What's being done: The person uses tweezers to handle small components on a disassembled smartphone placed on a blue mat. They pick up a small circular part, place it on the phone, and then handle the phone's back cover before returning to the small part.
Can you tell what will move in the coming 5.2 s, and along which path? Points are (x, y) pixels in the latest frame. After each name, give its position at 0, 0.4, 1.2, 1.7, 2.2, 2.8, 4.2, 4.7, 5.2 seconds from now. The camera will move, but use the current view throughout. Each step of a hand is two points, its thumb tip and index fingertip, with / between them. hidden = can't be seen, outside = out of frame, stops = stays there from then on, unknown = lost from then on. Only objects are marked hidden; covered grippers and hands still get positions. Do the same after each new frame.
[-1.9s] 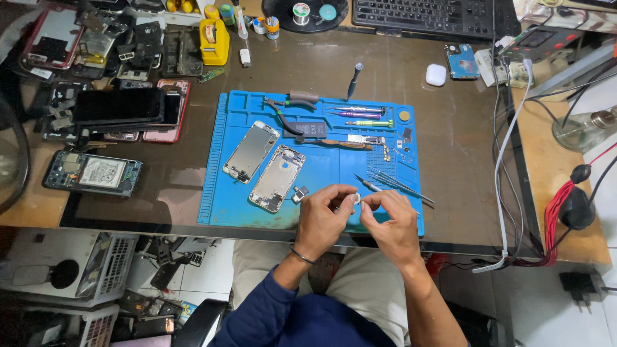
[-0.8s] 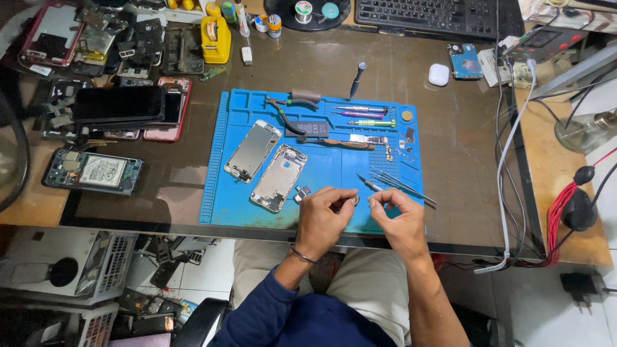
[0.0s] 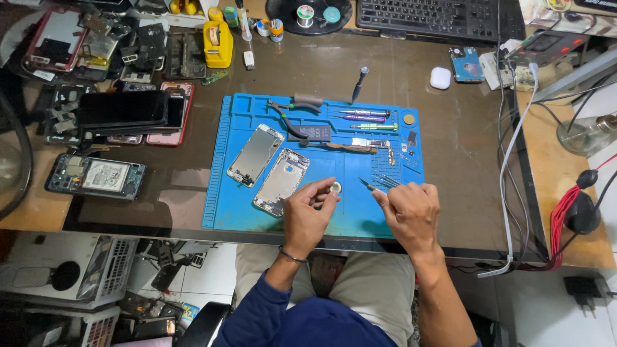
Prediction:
small round silver phone part: (335, 188) (335, 188) (335, 193) (337, 195) (338, 196) (340, 199) (346, 205) stops
metal tweezers: (390, 181) (387, 179) (355, 199) (352, 201) (357, 203) (360, 208) (360, 215) stops
left hand: (334, 194)/(334, 178) (335, 196)/(333, 180) (332, 199)/(332, 186) (334, 200)/(335, 188) (337, 201)/(336, 189) (339, 204)/(339, 191) (344, 203)/(345, 199) stops
right hand: (373, 192)/(398, 214) (396, 183)/(398, 182) (364, 214)/(360, 200) (367, 213)/(357, 201) (367, 212)/(360, 201) (373, 216)/(365, 206) (357, 219)/(349, 211) stops

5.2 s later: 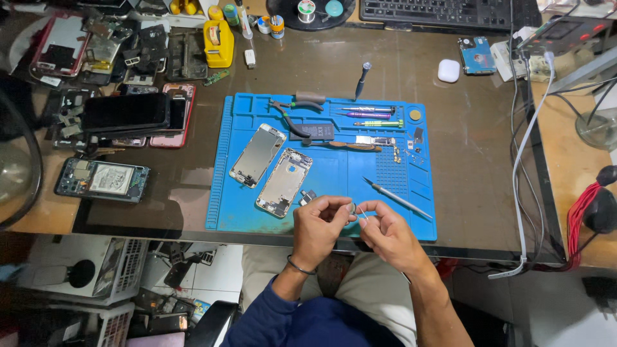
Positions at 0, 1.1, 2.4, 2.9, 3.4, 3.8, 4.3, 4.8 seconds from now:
small round silver phone part: (352, 207) (346, 204) (334, 185) (361, 194) stops
metal tweezers: (363, 218) (387, 204) (421, 180) stops
silver precision knife: (399, 200) (399, 200) (393, 197) (398, 205) (387, 202) (404, 211) (404, 209) (393, 203)
left hand: (349, 206)/(351, 199) (343, 204)/(345, 197) (329, 189)/(334, 177) (357, 195)/(364, 186) (344, 202)/(356, 196) (347, 213)/(357, 203) stops
right hand: (364, 220)/(355, 212) (385, 211)/(379, 201) (400, 202)/(394, 201) (406, 214)/(395, 203) (397, 216)/(379, 202) (395, 217)/(379, 205) (396, 216)/(376, 204) (387, 215)/(371, 205)

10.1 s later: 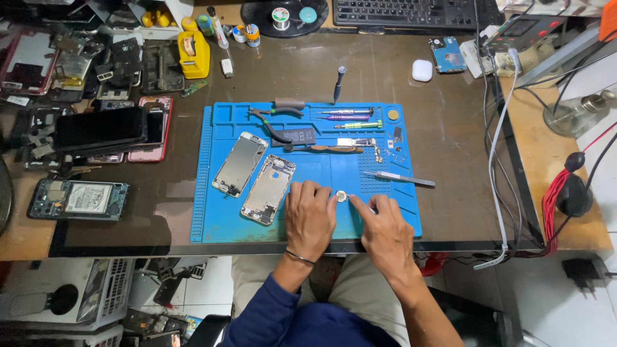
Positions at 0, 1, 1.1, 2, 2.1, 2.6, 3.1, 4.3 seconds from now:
left hand: (334, 197)/(329, 195) (336, 199)/(341, 198) (336, 197)/(342, 196) (334, 218)/(343, 203) (332, 217)/(342, 203) (334, 215)/(341, 201) (334, 216)/(342, 202) (331, 225)/(345, 206)
right hand: (371, 216)/(353, 201) (383, 222)/(377, 201) (386, 219)/(385, 202) (373, 217)/(360, 206) (371, 216)/(359, 206) (375, 220)/(358, 207) (374, 220)/(360, 207) (375, 211)/(355, 203)

